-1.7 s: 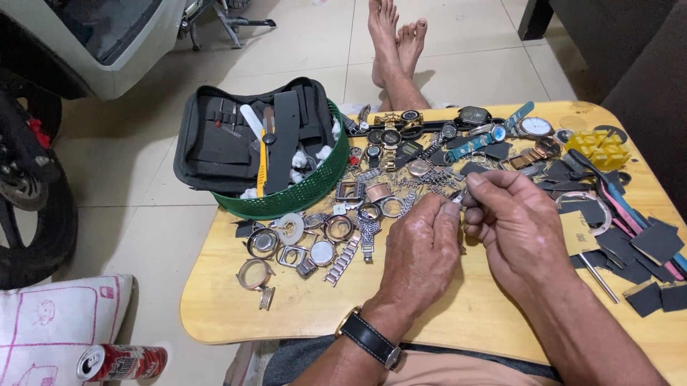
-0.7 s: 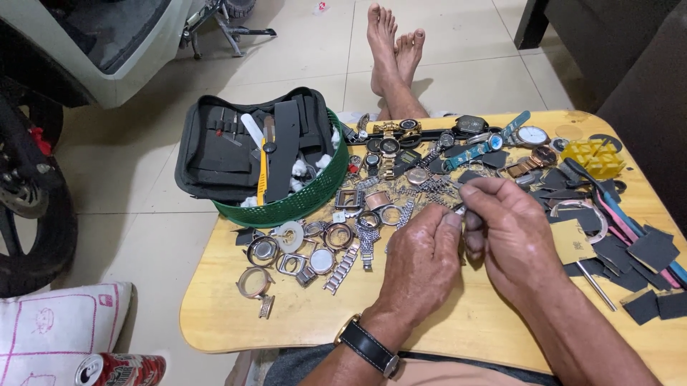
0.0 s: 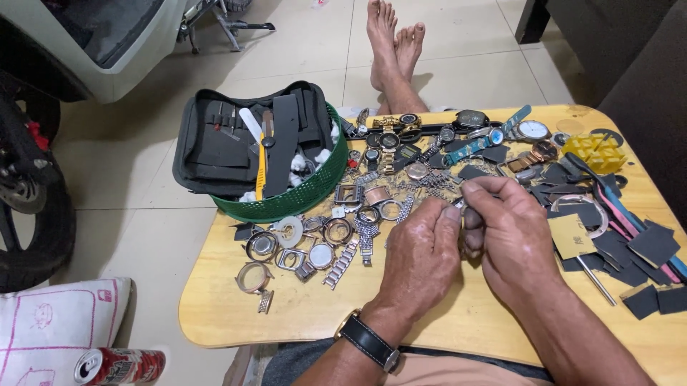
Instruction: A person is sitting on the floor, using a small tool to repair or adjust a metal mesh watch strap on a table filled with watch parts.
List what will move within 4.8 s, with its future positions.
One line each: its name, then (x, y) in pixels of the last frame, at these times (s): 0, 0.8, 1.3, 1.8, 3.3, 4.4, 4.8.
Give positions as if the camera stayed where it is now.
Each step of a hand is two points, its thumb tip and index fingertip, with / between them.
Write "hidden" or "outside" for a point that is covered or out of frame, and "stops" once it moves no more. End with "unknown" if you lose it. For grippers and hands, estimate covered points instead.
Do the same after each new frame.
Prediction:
right hand: (468, 185)/(468, 184) (461, 187)/(465, 180) (467, 177)/(472, 180) (468, 179)/(474, 184) (461, 185)/(463, 167) (464, 202)/(444, 189) (458, 195)/(450, 190)

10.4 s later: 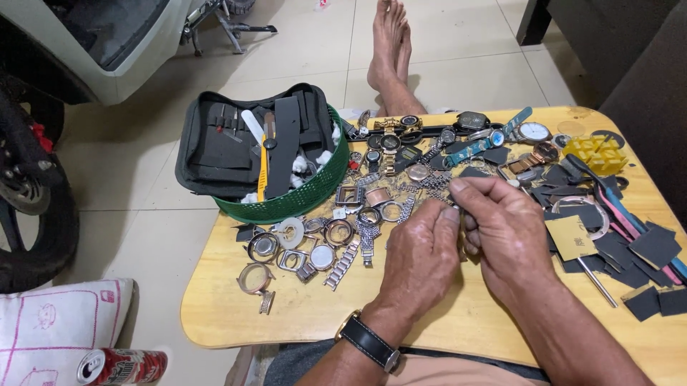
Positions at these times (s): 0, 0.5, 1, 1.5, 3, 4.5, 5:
right hand: (458, 188)/(453, 188) (465, 187)/(460, 188) (465, 185)/(460, 184) (468, 191)/(462, 185) (471, 193)/(470, 189) (462, 185)/(461, 188) (469, 175)/(471, 180)

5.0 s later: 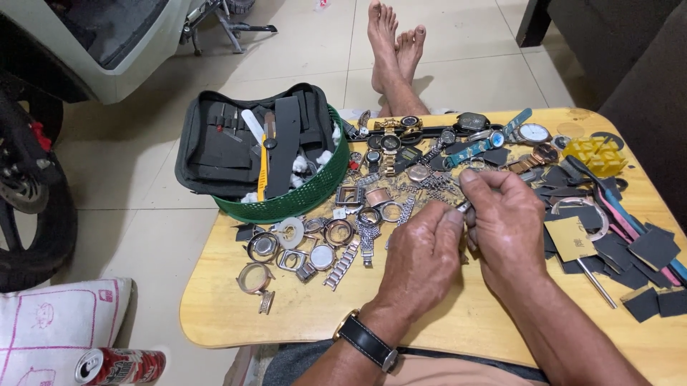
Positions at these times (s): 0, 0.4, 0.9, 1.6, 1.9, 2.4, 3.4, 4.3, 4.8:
right hand: (469, 173)/(470, 178) (465, 181)/(458, 178) (467, 179)/(467, 183) (466, 186)/(462, 179) (464, 190)/(458, 180) (468, 188)/(462, 184) (471, 183)/(463, 177) (471, 193)/(461, 185) (477, 199)/(463, 179)

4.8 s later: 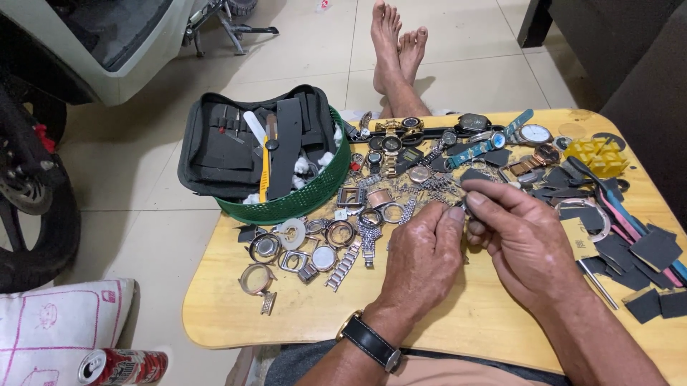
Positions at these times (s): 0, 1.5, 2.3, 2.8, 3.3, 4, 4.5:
small dark sandpaper piece: (467, 207) (465, 208) (470, 209) (472, 215) (473, 222) (470, 209) (471, 209)
left hand: (455, 215)/(454, 238) (458, 217)/(454, 243) (459, 217)/(459, 242) (459, 215)/(457, 241) (468, 221)/(467, 249) (459, 216)/(453, 242) (460, 218)/(453, 244)
right hand: (478, 203)/(464, 183) (474, 204)/(469, 196) (471, 195)/(471, 188) (466, 196)/(455, 188) (470, 194)/(474, 189) (480, 202)/(470, 189) (476, 200)/(474, 196)

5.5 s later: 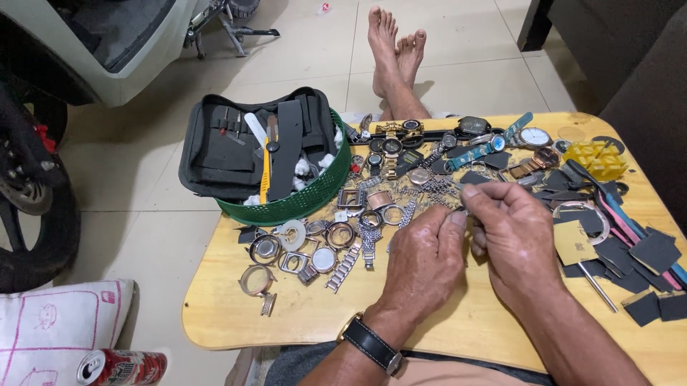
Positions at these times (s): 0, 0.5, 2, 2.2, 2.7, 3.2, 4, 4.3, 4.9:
right hand: (468, 194)/(472, 193) (474, 193)/(481, 191) (474, 200)/(467, 182) (472, 206)/(462, 194) (472, 203)/(467, 189) (475, 203)/(469, 195) (472, 204)/(466, 192) (473, 206)/(459, 190) (490, 198)/(479, 206)

